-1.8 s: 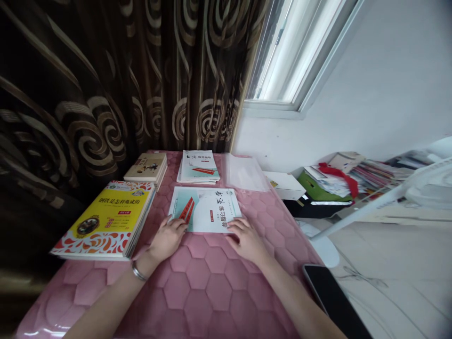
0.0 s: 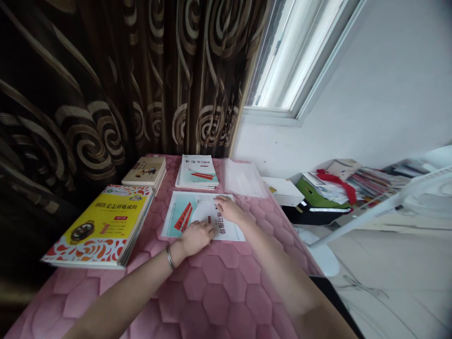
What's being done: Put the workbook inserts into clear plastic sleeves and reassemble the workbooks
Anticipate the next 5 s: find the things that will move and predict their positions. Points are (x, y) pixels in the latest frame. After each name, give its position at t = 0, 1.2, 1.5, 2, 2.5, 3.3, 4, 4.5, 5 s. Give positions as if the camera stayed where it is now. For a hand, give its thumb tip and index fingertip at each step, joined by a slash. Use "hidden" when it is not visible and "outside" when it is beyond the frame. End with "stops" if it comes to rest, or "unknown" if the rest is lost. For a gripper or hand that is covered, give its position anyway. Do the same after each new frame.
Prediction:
white and teal calligraphy workbook: (202, 215) (204, 221) stops
left hand: (211, 238)/(213, 236) (175, 217)/(182, 219) (174, 219)/(181, 221) (176, 240)/(184, 242) (199, 260)/(203, 258) (172, 258)/(174, 263) (149, 273)/(148, 283) (170, 265)/(176, 260) (197, 258)/(198, 260)
right hand: (218, 205)/(212, 201) (229, 221)/(224, 212) (228, 220)/(222, 215) (227, 239)/(222, 240) (199, 263)/(201, 259) (234, 260)/(231, 264) (234, 259)/(231, 263) (230, 263)/(228, 261) (198, 262)/(198, 261)

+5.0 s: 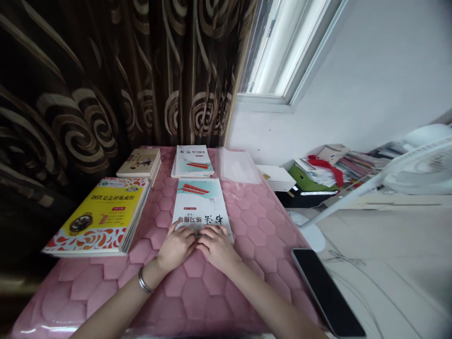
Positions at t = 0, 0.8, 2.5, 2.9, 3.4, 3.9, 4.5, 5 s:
left hand: (195, 241)/(197, 243) (171, 244)/(176, 246) (178, 181)/(183, 179) (178, 182)/(184, 177) (194, 224)/(199, 221) (180, 222)/(183, 225) (177, 222)/(180, 224) (184, 221)/(185, 225)
right hand: (196, 245)/(196, 244) (234, 242)/(225, 243) unknown

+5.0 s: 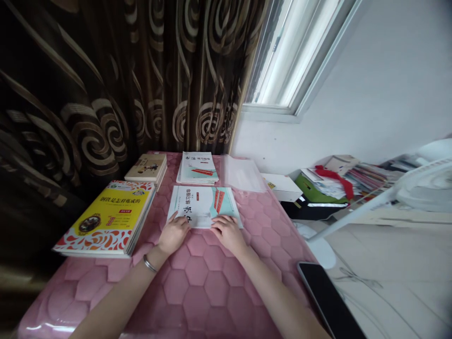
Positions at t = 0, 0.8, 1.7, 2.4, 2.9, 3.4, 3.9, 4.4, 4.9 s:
white and teal calligraphy workbook: (203, 206) (204, 206) (196, 229) (196, 227) (204, 223) (203, 223) (208, 205) (210, 196) (207, 212)
left hand: (188, 226)/(189, 231) (167, 230)/(178, 226) (165, 236)/(175, 240) (179, 224)/(180, 221) (204, 223)/(206, 213) (181, 214)/(181, 205) (186, 205)/(183, 206) (187, 199)/(184, 198) (188, 205)/(184, 207)
right hand: (213, 227)/(212, 230) (247, 230)/(238, 226) (235, 224)/(232, 223) (218, 224)/(215, 231) (226, 226)/(222, 227) (226, 227)/(223, 232) (234, 219)/(233, 223) (236, 207)/(234, 211) (231, 205)/(228, 211)

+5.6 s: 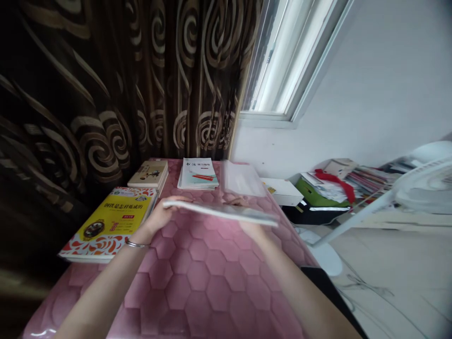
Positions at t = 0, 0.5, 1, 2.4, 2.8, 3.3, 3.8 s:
white and teal calligraphy workbook: (218, 212) (213, 199) hidden (120, 228) (118, 229) (120, 226) (115, 226)
left hand: (185, 208)/(187, 204) (187, 198)/(185, 192) unknown

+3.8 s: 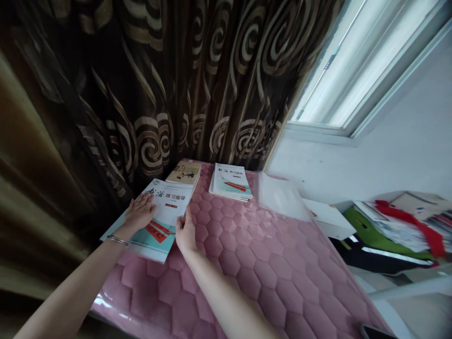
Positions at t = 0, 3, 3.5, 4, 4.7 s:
clear plastic sleeve: (282, 196) hidden (248, 253) (247, 259) (251, 255)
left hand: (154, 205)/(152, 196) (218, 232)/(220, 224) (196, 211)/(202, 214) (197, 228)/(199, 221) (192, 225)/(194, 213)

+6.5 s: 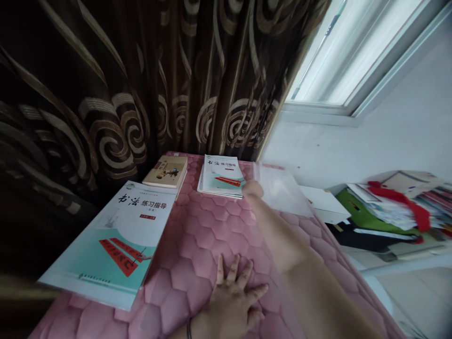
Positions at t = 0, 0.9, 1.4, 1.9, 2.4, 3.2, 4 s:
clear plastic sleeve: hidden (239, 284) (222, 282) (232, 285) stops
white and teal calligraphy workbook: (222, 175) (226, 184) (305, 277) (297, 304) (285, 289) (285, 290) (282, 287)
right hand: (242, 183)/(246, 184) (241, 190)/(241, 194) (354, 324)/outside (331, 325)/(326, 326) (312, 282)/(309, 286) (314, 281)/(308, 270) (312, 278)/(309, 269)

